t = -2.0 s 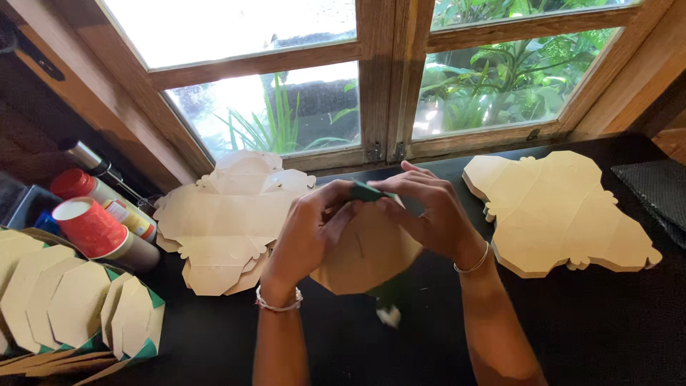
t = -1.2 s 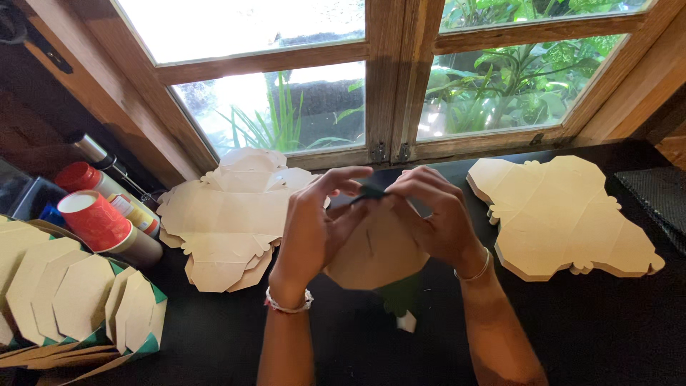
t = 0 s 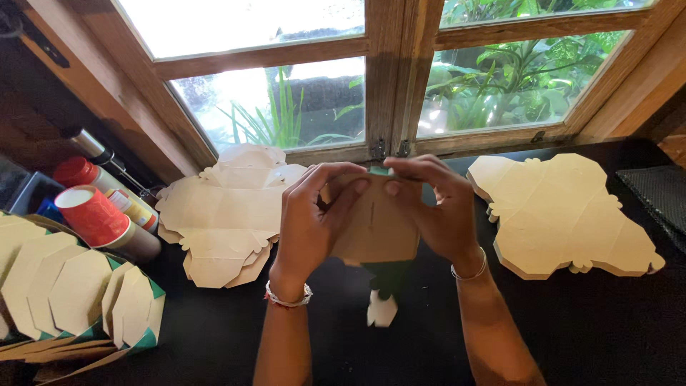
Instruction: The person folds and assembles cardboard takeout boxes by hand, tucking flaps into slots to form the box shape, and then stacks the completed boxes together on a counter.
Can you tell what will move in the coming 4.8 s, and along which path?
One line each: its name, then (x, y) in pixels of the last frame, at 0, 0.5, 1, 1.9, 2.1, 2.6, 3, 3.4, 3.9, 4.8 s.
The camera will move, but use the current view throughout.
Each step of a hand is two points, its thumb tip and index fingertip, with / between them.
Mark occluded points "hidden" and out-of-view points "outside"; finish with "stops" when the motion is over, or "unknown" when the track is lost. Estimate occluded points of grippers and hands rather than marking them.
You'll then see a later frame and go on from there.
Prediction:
brown and green cardboard takeout box: (377, 225) (377, 228) (377, 235) (380, 215) (372, 237) (350, 166) (387, 201) (386, 211) (381, 225) (375, 213)
left hand: (365, 183)/(364, 171) (364, 182)/(366, 172) (365, 183)/(372, 177) (312, 164)/(330, 223) (321, 162)/(382, 210) (360, 193)/(366, 184) (366, 211)/(373, 211) (359, 179)/(372, 183) (350, 192)/(352, 198) (350, 184)/(361, 185)
right hand: (385, 185)/(384, 168) (391, 189)/(393, 184) (379, 200)/(391, 167) (419, 162)/(412, 164) (403, 185)/(404, 191) (374, 203)/(388, 196) (433, 162)/(440, 178) (417, 174)/(427, 163) (416, 203)/(400, 203) (428, 174)/(410, 159)

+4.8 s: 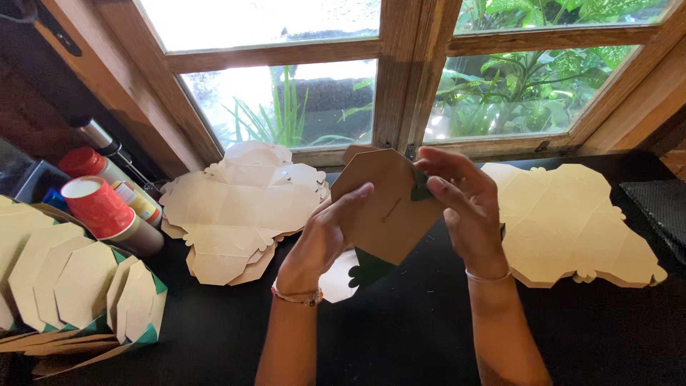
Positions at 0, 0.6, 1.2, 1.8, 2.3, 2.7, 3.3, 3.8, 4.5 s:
brown and green cardboard takeout box: (386, 212) (378, 206) (389, 187) (407, 181) (378, 209) (373, 243) (381, 243) (389, 234) (380, 243)
left hand: (362, 183)/(372, 184) (369, 186)/(372, 175) (403, 212)/(403, 211) (399, 222)/(395, 231) (383, 207)/(387, 210) (381, 208)/(384, 193) (382, 196)/(384, 186) (389, 193)/(386, 190) (387, 202)/(387, 183)
right hand: (441, 176)/(422, 160) (415, 186)/(418, 173) (431, 167)/(436, 167) (447, 151)/(465, 145) (383, 204)/(382, 178) (388, 201)/(387, 187) (395, 192)/(391, 194) (415, 178)/(413, 166) (394, 197)/(393, 197)

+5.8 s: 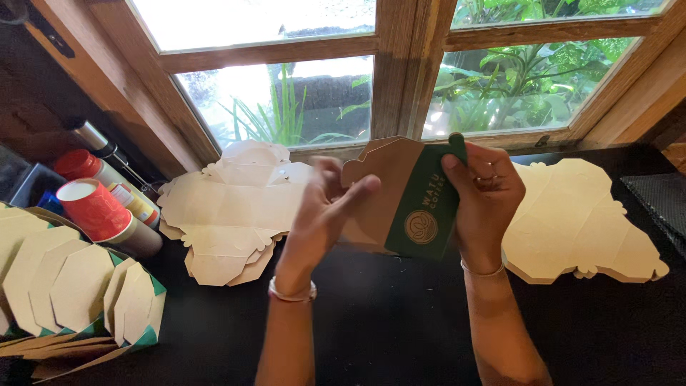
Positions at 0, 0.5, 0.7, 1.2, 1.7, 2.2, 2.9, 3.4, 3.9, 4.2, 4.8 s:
brown and green cardboard takeout box: (402, 199) (401, 212) (403, 227) (367, 194) (372, 171) (368, 173) (356, 172) (363, 174) (387, 176) (387, 166) (413, 157)
left hand: (374, 181)/(339, 179) (399, 218)/(410, 184) (388, 206)/(405, 177) (361, 199)/(380, 208) (386, 190)/(379, 180) (370, 192)/(366, 185) (354, 167)/(347, 166) (367, 174)/(356, 155) (391, 208)/(390, 174) (330, 174)/(398, 180) (407, 200)/(363, 141)
right hand: (450, 154)/(464, 145) (439, 163)/(449, 148) (441, 169)/(450, 156) (399, 190)/(407, 171) (395, 190)/(411, 190) (395, 188)/(408, 188) (397, 184)/(394, 185) (398, 184)/(415, 162) (402, 203)/(421, 142) (397, 201)/(440, 129) (421, 191)/(484, 120)

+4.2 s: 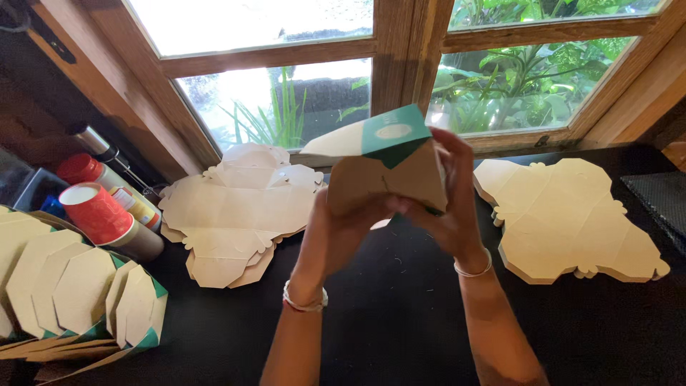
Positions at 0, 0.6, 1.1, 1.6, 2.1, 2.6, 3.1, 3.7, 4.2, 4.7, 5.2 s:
brown and green cardboard takeout box: (384, 166) (410, 157) (419, 144) (401, 161) (394, 151) (396, 148) (305, 220) outside outside outside outside
left hand: (327, 174)/(394, 180) (403, 199)/(359, 141) (408, 203)/(383, 145) (384, 232)/(373, 167) (385, 185)/(382, 159) (368, 191)/(329, 125) (269, 275)/(250, 229) (290, 260)/(266, 245) (287, 256)/(264, 239) (287, 250)/(263, 234) (289, 248)/(266, 233)
right hand: (394, 200)/(436, 129) (418, 191)/(480, 120) (455, 187)/(488, 124) (418, 198)/(466, 131) (393, 203)/(478, 119) (377, 213)/(486, 123) (295, 276)/(343, 197) outside outside outside outside

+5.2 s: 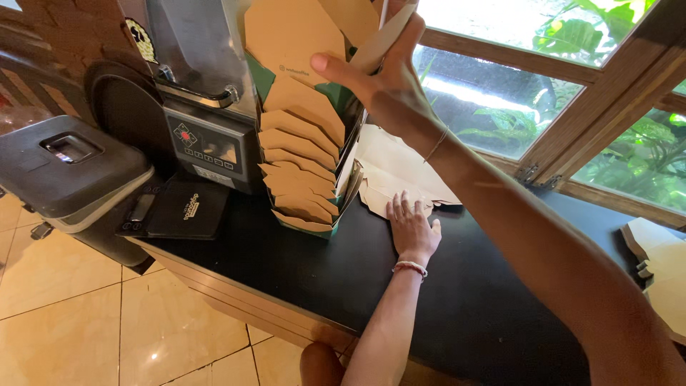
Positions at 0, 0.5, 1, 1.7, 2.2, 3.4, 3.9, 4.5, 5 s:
brown and green cardboard takeout box: (313, 51) (317, 52) (318, 50) (315, 72) (308, 80) (314, 96) (314, 96) (314, 96) hidden
brown and green cardboard box blank: (401, 174) (401, 174) (401, 174) (401, 174) (401, 174) (471, 180) (587, 199) (612, 233) (641, 284)
left hand: (437, 221)/(421, 200) (437, 222)/(421, 200) (437, 223)/(421, 201) (437, 223)/(420, 201) (437, 224)/(421, 202) (452, 219)/(448, 216) (479, 221)/(464, 214) (494, 239)/(488, 207) (500, 254)/(511, 249)
right hand: (317, 64)/(376, 17) (323, 76)/(379, 35) (322, 61)/outside (315, 119)/(363, 27) (315, 117)/(368, 24) (498, 249)/(525, 209) (534, 257)/(596, 247) (552, 255)/(631, 253) (523, 255)/(528, 233)

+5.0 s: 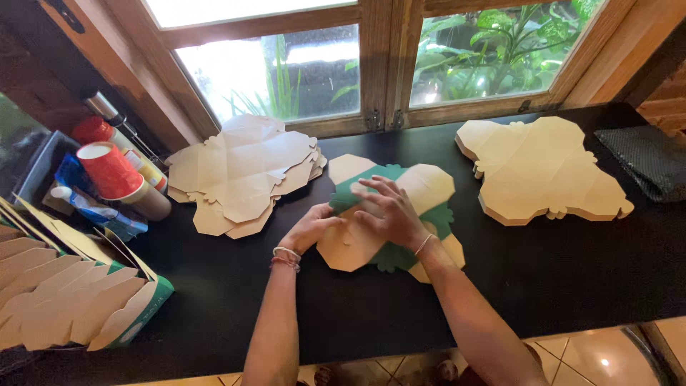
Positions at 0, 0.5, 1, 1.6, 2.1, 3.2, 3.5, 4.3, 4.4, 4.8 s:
brown and green cardboard box blank: (390, 218) (392, 226) (382, 214) (375, 165) (374, 180) (371, 177) (385, 146) (339, 173) (340, 174) (341, 166)
left hand: (344, 219)/(352, 209) (355, 214)/(364, 201) (350, 172)/(338, 164) (353, 145)/(349, 135) (347, 137)/(344, 139) (350, 126)/(349, 126) (346, 133)/(344, 161) (344, 140)/(352, 141) (347, 141)/(355, 140) (354, 146)/(362, 139)
right hand: (356, 213)/(353, 190) (359, 209)/(358, 194) (359, 170)/(360, 165) (396, 119)/(395, 118) (374, 129)/(368, 125) (378, 144)/(380, 124) (430, 101)/(439, 97) (382, 138)/(374, 136) (390, 138)/(376, 139) (389, 135)/(376, 139)

